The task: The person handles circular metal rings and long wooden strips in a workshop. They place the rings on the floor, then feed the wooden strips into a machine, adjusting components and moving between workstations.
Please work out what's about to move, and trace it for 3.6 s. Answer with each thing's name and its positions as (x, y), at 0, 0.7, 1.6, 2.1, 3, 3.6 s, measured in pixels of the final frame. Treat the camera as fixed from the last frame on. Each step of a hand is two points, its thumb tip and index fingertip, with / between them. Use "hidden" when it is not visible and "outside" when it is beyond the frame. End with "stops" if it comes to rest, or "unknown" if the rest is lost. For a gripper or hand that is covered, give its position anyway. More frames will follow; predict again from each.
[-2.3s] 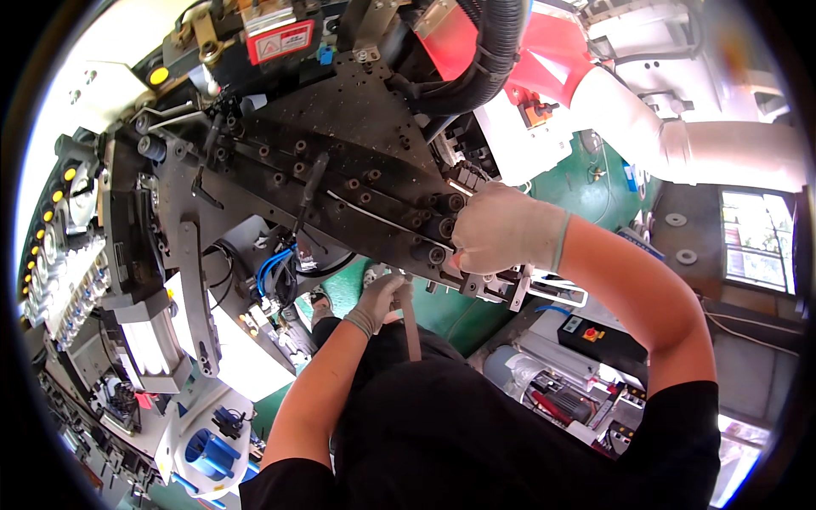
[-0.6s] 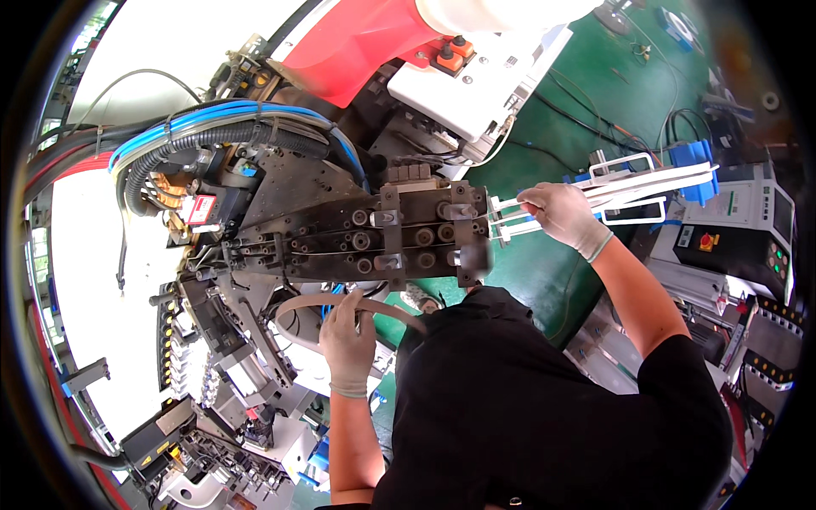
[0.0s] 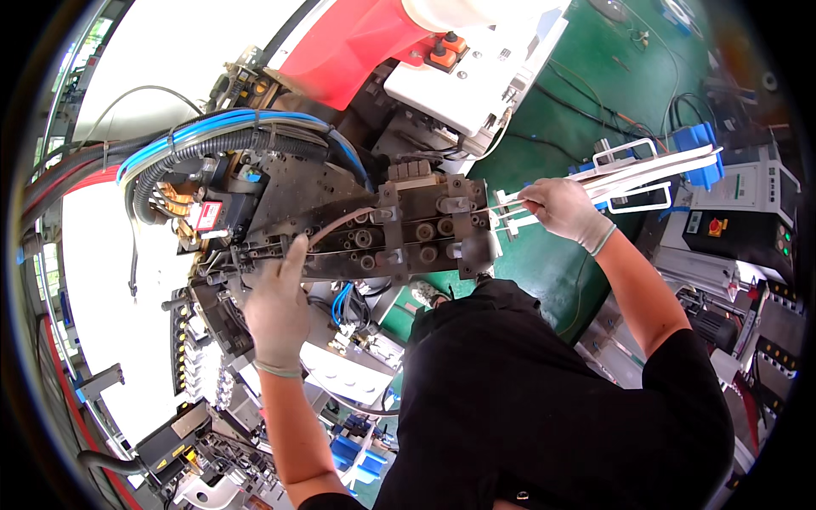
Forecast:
short beige edge-banding strips: (319, 235) (348, 184) (288, 240) (317, 208) (320, 221) (319, 223)
long pale edge-banding strip: (612, 176) (610, 179) (568, 188) (581, 182) (621, 178) (628, 177)
left hand: (292, 278)/(300, 236) (325, 190)/(342, 183) (362, 202)/(362, 199) (387, 166)/(390, 161) (375, 180)/(377, 174) (305, 246)/(309, 222)
right hand: (530, 204)/(529, 203) (532, 205)/(525, 201) (517, 185)/(516, 181) (522, 180)/(530, 180) (557, 177)/(559, 176) (553, 196)/(548, 190)

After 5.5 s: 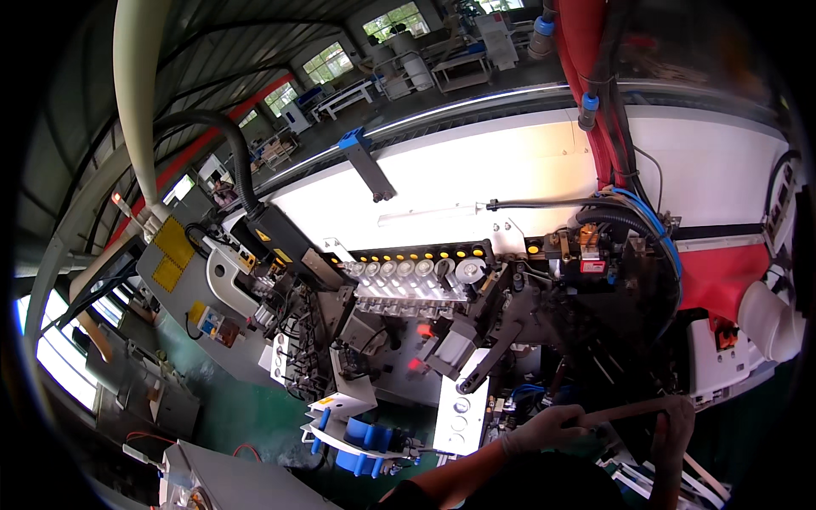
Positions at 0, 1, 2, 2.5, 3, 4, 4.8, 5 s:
short beige edge-banding strips: (618, 412) (630, 436) (636, 497) outside hidden hidden hidden hidden
left hand: (584, 432)/(577, 428) (594, 461)/(586, 458) (611, 495)/(607, 488) outside unknown
right hand: (662, 414)/(668, 401) (665, 439)/(664, 436) unknown

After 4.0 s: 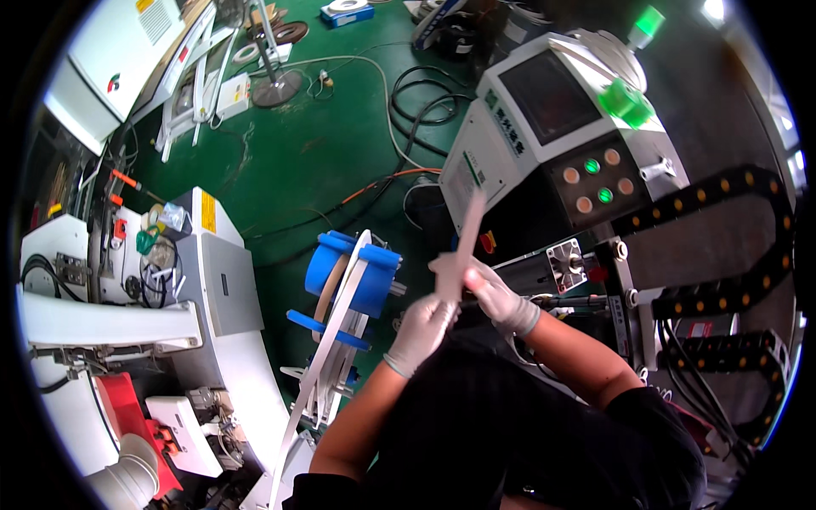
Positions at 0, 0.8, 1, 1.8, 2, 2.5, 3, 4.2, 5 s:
short beige edge-banding strips: (462, 255) (296, 232) (299, 151) (312, 53) (292, 43) (278, 23) outside outside hidden
left hand: (452, 301)/(453, 315) (330, 238)/(332, 237) (297, 179)/(289, 179) (294, 49)/(312, 51) (279, 39)/(291, 40) (256, 21)/(264, 19) outside outside outside
right hand: (459, 277)/(437, 268) (323, 234)/(332, 237) (311, 162)/(318, 170) (313, 59)/(320, 72) (308, 49)/(310, 54) (309, 10)/(310, 11) outside outside outside

